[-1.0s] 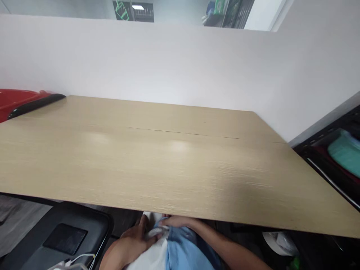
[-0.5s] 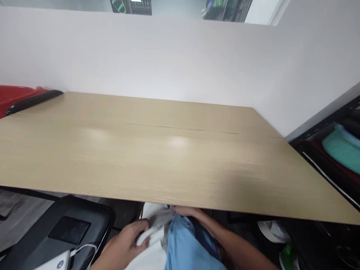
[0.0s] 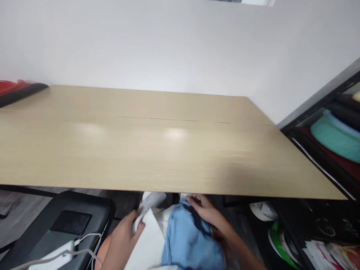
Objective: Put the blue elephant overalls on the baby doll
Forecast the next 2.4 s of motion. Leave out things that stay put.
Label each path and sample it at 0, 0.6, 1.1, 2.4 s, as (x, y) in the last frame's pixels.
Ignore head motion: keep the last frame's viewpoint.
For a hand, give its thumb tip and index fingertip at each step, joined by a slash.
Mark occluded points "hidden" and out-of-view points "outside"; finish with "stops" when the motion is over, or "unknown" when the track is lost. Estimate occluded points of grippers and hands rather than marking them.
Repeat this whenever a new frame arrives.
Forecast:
baby doll in white outfit: (148, 248) (150, 240) (150, 236) (153, 253)
blue elephant overalls: (187, 231) (184, 236) hidden (305, 236)
left hand: (140, 221)/(140, 224) (141, 220)/(141, 217) (139, 219)/(139, 217) (147, 213)/(147, 209)

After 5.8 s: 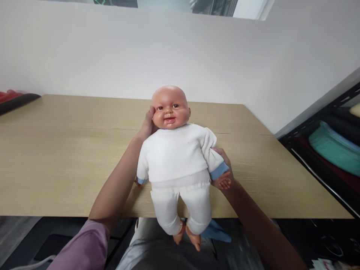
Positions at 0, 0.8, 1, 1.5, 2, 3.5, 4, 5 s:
baby doll in white outfit: (177, 167) (176, 146) (176, 143) (177, 144) (176, 145) (175, 141) stops
blue elephant overalls: (217, 231) (217, 231) (217, 231) (217, 231) (217, 231) (217, 231) (217, 231) (211, 237)
left hand: (151, 101)/(173, 107) (166, 106)/(179, 113) (169, 107)/(179, 115) (172, 110)/(177, 116) (171, 112)/(176, 115) (183, 106)/(180, 114) unknown

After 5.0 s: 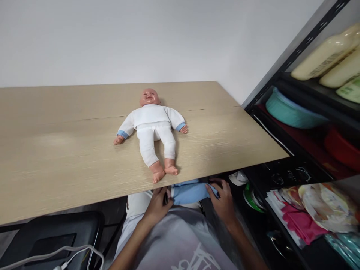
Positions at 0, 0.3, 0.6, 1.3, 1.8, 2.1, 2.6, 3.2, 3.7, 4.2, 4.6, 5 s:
blue elephant overalls: (191, 193) (195, 211) (180, 204) (151, 178) (155, 167) (149, 154) (126, 169) (145, 159) (149, 173) (149, 166) (160, 182) (164, 184)
left hand: (171, 200)/(170, 201) (177, 218)/(172, 204) (188, 194)/(183, 183) (142, 162)/(145, 159) (139, 154)/(147, 161) (129, 153)/(116, 140) (118, 156)/(128, 155) (125, 159)/(123, 157) (130, 181)/(129, 175) (128, 155)/(140, 158) (150, 182)/(154, 179) (147, 185)/(146, 175)
right hand: (207, 187)/(207, 187) (201, 185)/(204, 187) (186, 191)/(178, 157) (164, 147)/(159, 126) (166, 128)/(163, 135) (149, 115)/(150, 111) (134, 160)/(125, 125) (141, 154)/(134, 145) (146, 164)/(140, 160) (143, 152)/(139, 151) (149, 184)/(144, 172) (166, 179)/(160, 166)

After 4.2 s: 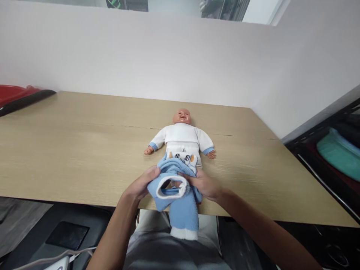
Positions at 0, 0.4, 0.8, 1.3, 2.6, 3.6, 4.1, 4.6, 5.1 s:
blue elephant overalls: (177, 187) (184, 207) (183, 209) (182, 198) (190, 185) (193, 184) (194, 186) (200, 195) (188, 181)
left hand: (163, 172)/(168, 175) (176, 206)/(177, 201) (167, 204)/(168, 193) (168, 192)/(168, 183) (193, 177)/(191, 173) (192, 180)/(199, 174) (199, 184)/(203, 183) (200, 189)/(204, 189) (189, 173)/(193, 172)
right hand: (177, 173)/(169, 168) (177, 208)/(170, 191) (187, 203)/(182, 187) (187, 192)/(182, 182) (201, 171)/(199, 178) (203, 183)/(194, 180) (201, 192)/(197, 183) (207, 206)/(209, 198) (193, 191)/(196, 182)

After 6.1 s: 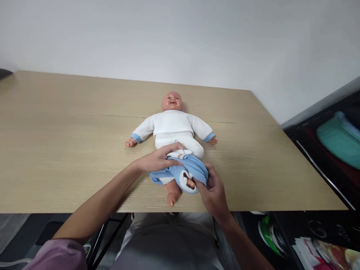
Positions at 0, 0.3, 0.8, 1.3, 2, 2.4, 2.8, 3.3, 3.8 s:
blue elephant overalls: (183, 171) (182, 171) (183, 166) (187, 163) (182, 154) (179, 153) (179, 154) (175, 153) (173, 155)
left hand: (183, 165)/(186, 158) (181, 167)/(185, 157) (186, 165)/(185, 160) (187, 156)/(186, 150) (171, 159)/(166, 148) (157, 142)/(157, 136) (164, 145)/(162, 139) (154, 139)/(150, 139) (156, 142)/(158, 139)
right hand: (193, 179)/(194, 170) (192, 184)/(197, 169) (200, 169)/(200, 160) (209, 152)/(204, 155) (193, 133)/(191, 137) (190, 135)/(191, 136) (188, 142)/(187, 142) (190, 136)/(192, 136) (187, 139)/(188, 140)

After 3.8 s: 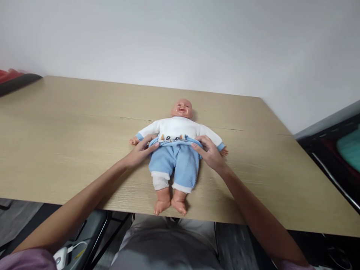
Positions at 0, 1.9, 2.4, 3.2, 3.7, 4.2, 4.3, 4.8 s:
baby doll in white outfit: (178, 140) (181, 131) (179, 133) (177, 137) (177, 137) (178, 141) (178, 140) (175, 139)
blue elephant overalls: (176, 159) (181, 144) (179, 145) (177, 150) (174, 149) stops
left hand: (161, 145)/(162, 143) (163, 131)/(165, 131) (158, 130)/(160, 131) (157, 127)/(156, 129) (151, 123)/(151, 127) (149, 125)/(149, 130) (149, 124)/(150, 128) (143, 124)/(144, 126)

